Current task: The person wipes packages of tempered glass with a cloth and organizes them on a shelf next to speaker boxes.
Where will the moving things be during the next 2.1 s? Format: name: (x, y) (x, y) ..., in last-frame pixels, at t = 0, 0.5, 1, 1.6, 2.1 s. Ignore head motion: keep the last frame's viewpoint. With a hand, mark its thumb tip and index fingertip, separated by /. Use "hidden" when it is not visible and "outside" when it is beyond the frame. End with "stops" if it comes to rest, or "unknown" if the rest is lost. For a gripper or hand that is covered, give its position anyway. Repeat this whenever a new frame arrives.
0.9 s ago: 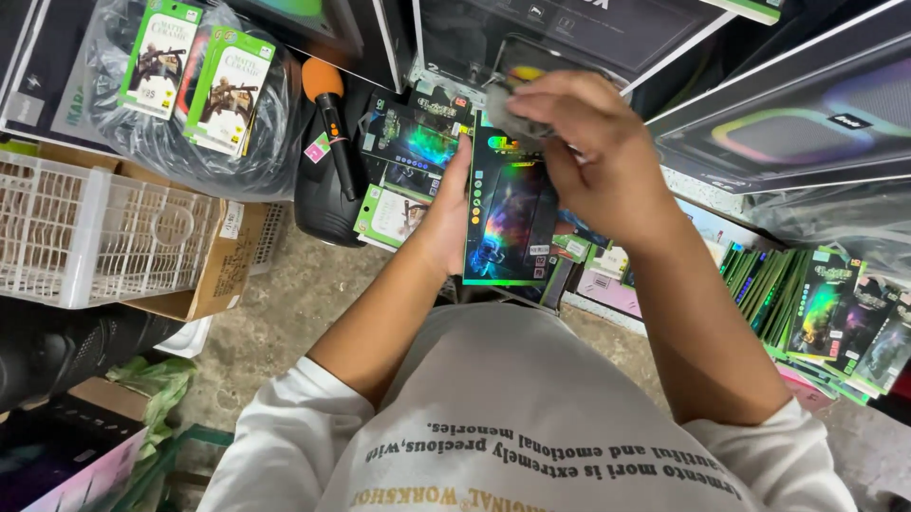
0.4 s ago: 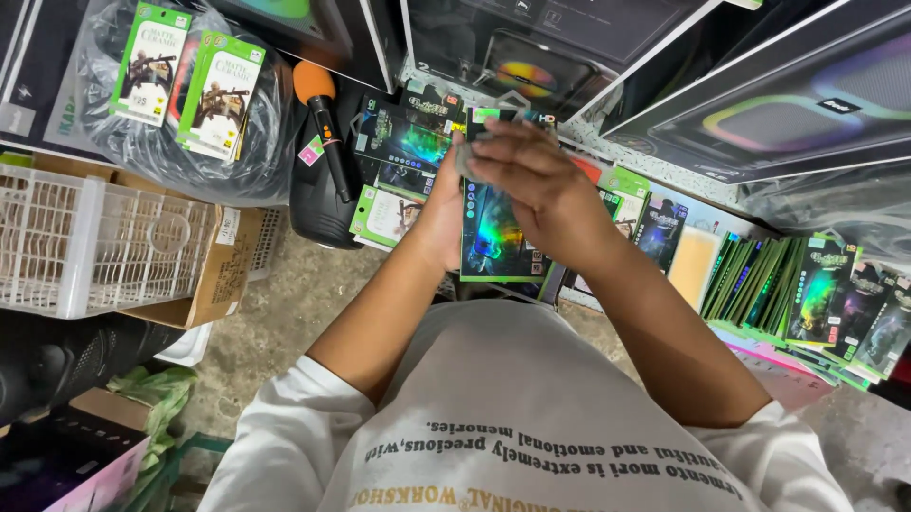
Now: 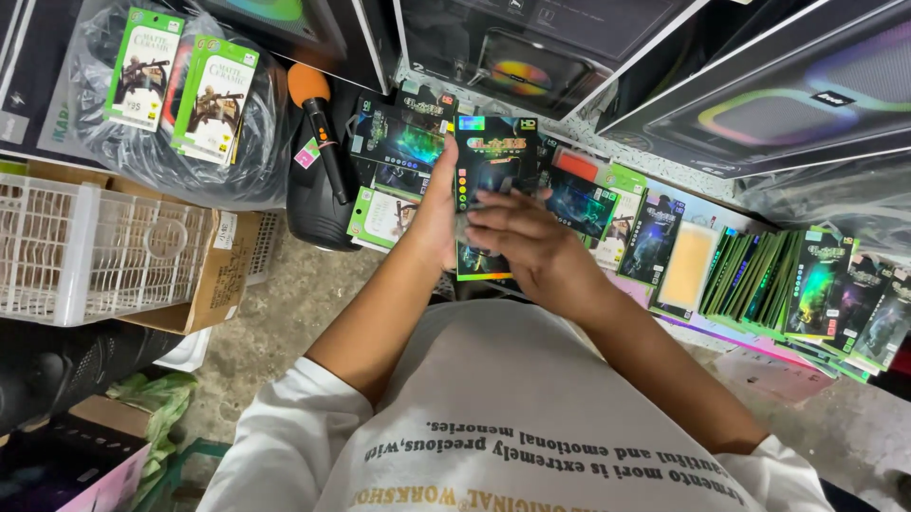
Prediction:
black holographic tempered glass package: (497, 196) (478, 182) (477, 187) (508, 191) (539, 219)
small gray cloth: (467, 230) (471, 269) hidden hidden (633, 159)
left hand: (441, 132)/(523, 161) (419, 129)/(506, 143) (410, 141)/(501, 141) (493, 163)/(533, 180) (499, 173)/(572, 198)
right hand: (500, 243)/(470, 232) (511, 281)/(476, 274) (545, 240)/(529, 235) (529, 260)/(535, 219) (648, 188)/(644, 140)

